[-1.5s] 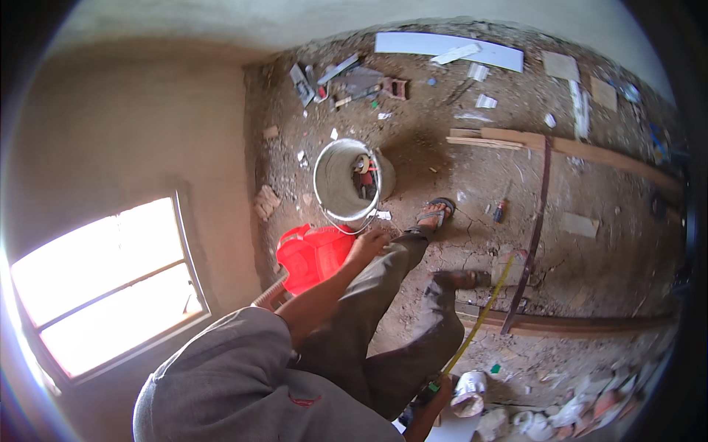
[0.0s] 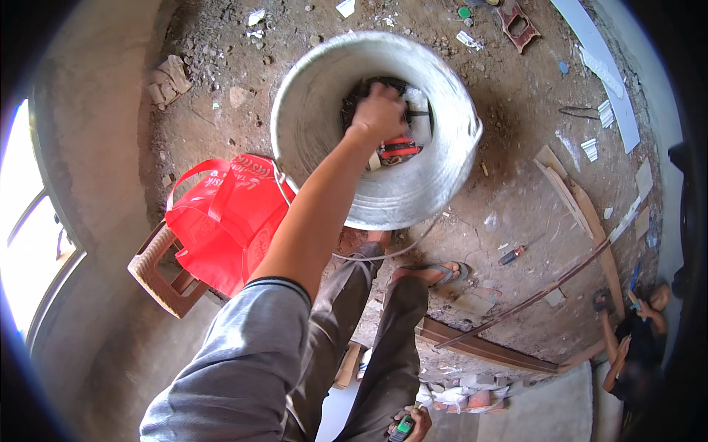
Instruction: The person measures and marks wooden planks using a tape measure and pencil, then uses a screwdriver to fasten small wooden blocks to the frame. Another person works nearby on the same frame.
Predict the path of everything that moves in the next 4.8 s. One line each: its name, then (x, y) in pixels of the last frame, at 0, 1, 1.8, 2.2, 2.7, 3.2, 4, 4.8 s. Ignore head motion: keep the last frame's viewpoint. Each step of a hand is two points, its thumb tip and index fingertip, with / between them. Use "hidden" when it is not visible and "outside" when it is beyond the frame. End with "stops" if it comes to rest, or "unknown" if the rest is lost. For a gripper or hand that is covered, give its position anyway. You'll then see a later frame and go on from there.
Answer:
green and black tape measure with yellow blade: (403, 428) (404, 426) (405, 426) (398, 426) (394, 414) outside outside outside
thin metal nail: hidden hidden hidden (358, 111) (372, 286) outside hidden hidden
left hand: (406, 131)/(400, 114) (381, 112)/(368, 89) (371, 117)/(371, 99) (368, 111)/(365, 114) (369, 314)/(371, 296) unknown
right hand: (417, 409)/(411, 410) (418, 407)/(412, 409) (417, 409)/(411, 407) (411, 408)/(405, 407) (409, 400)/(405, 397) unknown

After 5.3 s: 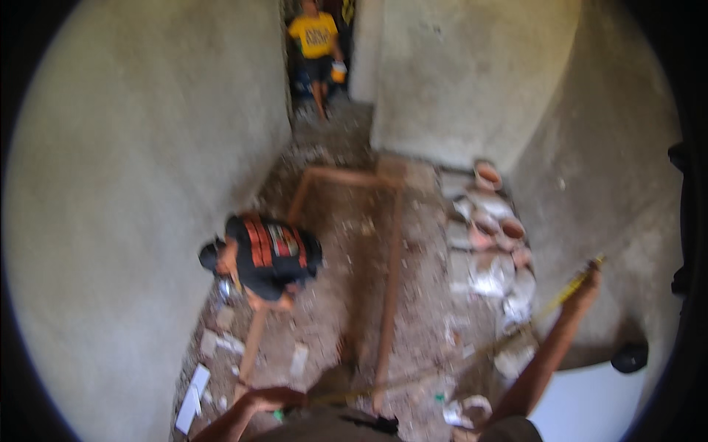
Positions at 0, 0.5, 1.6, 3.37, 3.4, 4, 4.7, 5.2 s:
green and black tape measure with yellow blade: (279, 412) (317, 342) (417, 318) (434, 441) (438, 433) (390, 378) (390, 310) (390, 306)
left hand: (307, 401)/(312, 404) (311, 360)/(317, 363) (401, 342)/(401, 344) (425, 425)/(421, 424) (426, 420)/(423, 420) (388, 374)/(389, 375) (389, 297)/(388, 297) (390, 294)/(390, 296)
right hand: (588, 272)/(581, 264) (568, 177)/(562, 180) (518, 118)/(516, 125) (424, 227)/(422, 229) (425, 231)/(423, 233) (406, 242)/(407, 245) (396, 242)/(397, 242) (394, 257)/(393, 255)

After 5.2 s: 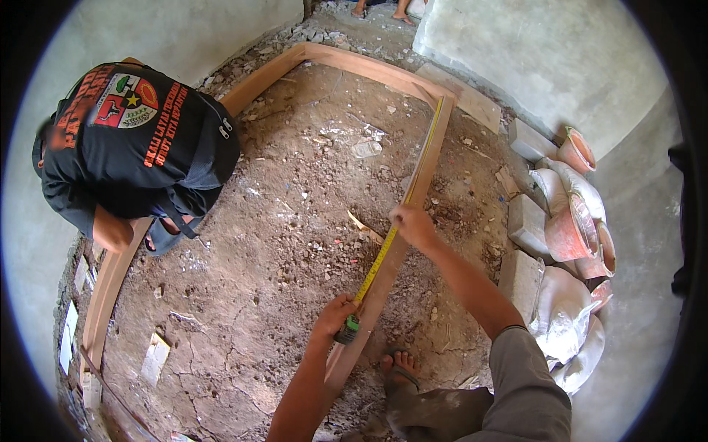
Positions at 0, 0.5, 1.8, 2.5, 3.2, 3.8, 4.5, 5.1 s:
green and black tape measure with yellow blade: (346, 329) (344, 330) (354, 329) (352, 329) (294, 406) outside outside outside
left hand: (357, 303)/(357, 305) (355, 304)/(355, 306) (359, 302)/(353, 302) (355, 302)/(350, 306) (289, 394)/(284, 393) outside outside outside
right hand: (396, 220)/(395, 213) (385, 266)/(372, 261) (382, 256)/(376, 257) (380, 253)/(380, 253) (401, 230)/(397, 229) (401, 226)/(397, 222) (390, 240)/(388, 239) (404, 218)/(397, 217)

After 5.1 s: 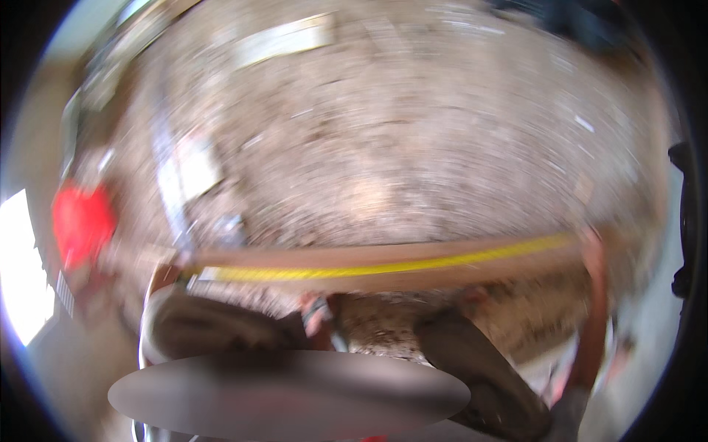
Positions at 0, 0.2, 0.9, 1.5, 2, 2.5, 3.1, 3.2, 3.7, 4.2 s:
green and black tape measure with yellow blade: (177, 276) (175, 284) (221, 233) (259, 209) (227, 218) (203, 232) (259, 232) (258, 230) (224, 224) (218, 218)
left hand: (181, 256)/(182, 251) (182, 269)/(184, 263) (222, 216)/(220, 202) (177, 200)/(179, 186) (236, 221)/(238, 209) (210, 230)/(211, 230) (221, 221)/(216, 203) (255, 236)/(255, 212) (215, 234)/(219, 225) (215, 222)/(217, 219)
right hand: (586, 238)/(583, 229) (596, 238)/(598, 229) (591, 230)/(592, 221) (591, 231)/(591, 223) (590, 234)/(589, 227) (589, 232)/(587, 227) (588, 233)/(587, 226) (585, 234)/(582, 225) (576, 227)/(576, 222) (574, 221)/(571, 215)

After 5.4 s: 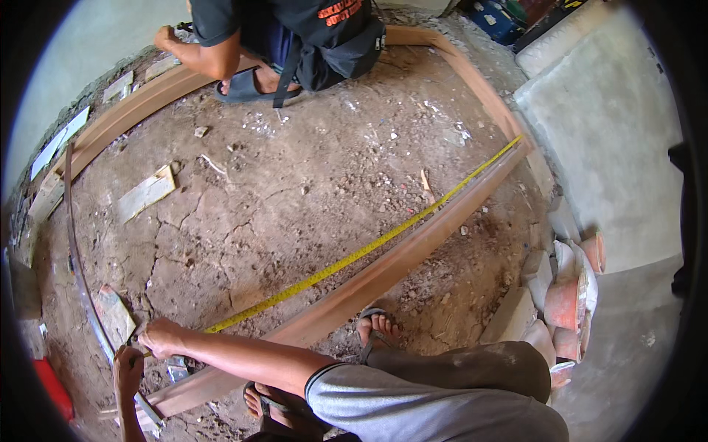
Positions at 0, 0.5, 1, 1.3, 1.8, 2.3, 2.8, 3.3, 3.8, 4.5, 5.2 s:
green and black tape measure with yellow blade: (137, 356) (146, 349) (153, 358) (149, 361) (154, 370) (138, 377) (136, 376) (122, 393) (123, 404) (106, 413) (96, 418)
left hand: (139, 359)/(137, 358) (153, 351)/(145, 333) (134, 365)/(134, 357) (149, 365)/(145, 350) (155, 369)/(154, 357) (147, 378)/(147, 374) (149, 378)/(147, 374) (129, 392)/(128, 393) (138, 397)/(137, 394) (119, 406)/(117, 399) (108, 412)/(107, 409)
right hand: (158, 349)/(154, 346) (155, 353)/(154, 345) (161, 345)/(161, 340) (154, 351)/(155, 346) (156, 358)/(156, 355) (186, 350)/(186, 349) (357, 277)/(360, 274) (388, 261)/(386, 258) (404, 253)/(402, 249) (411, 247)/(408, 245) (418, 242)/(415, 241)

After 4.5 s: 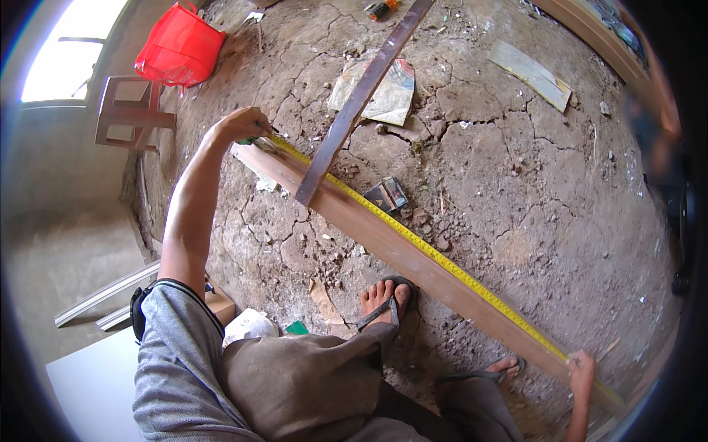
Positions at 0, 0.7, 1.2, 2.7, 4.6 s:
green and black tape measure with yellow blade: (248, 134) (227, 124) (246, 123) (237, 126) (222, 127)
left hand: (262, 136)/(268, 130) (240, 126)/(243, 123) (233, 133)/(235, 131) (245, 131)/(240, 129) (239, 121)/(238, 120)
right hand: (571, 364)/(572, 360) (572, 366)/(572, 362) (559, 355)/(561, 350) (574, 349)/(572, 353) (581, 369)/(581, 364)

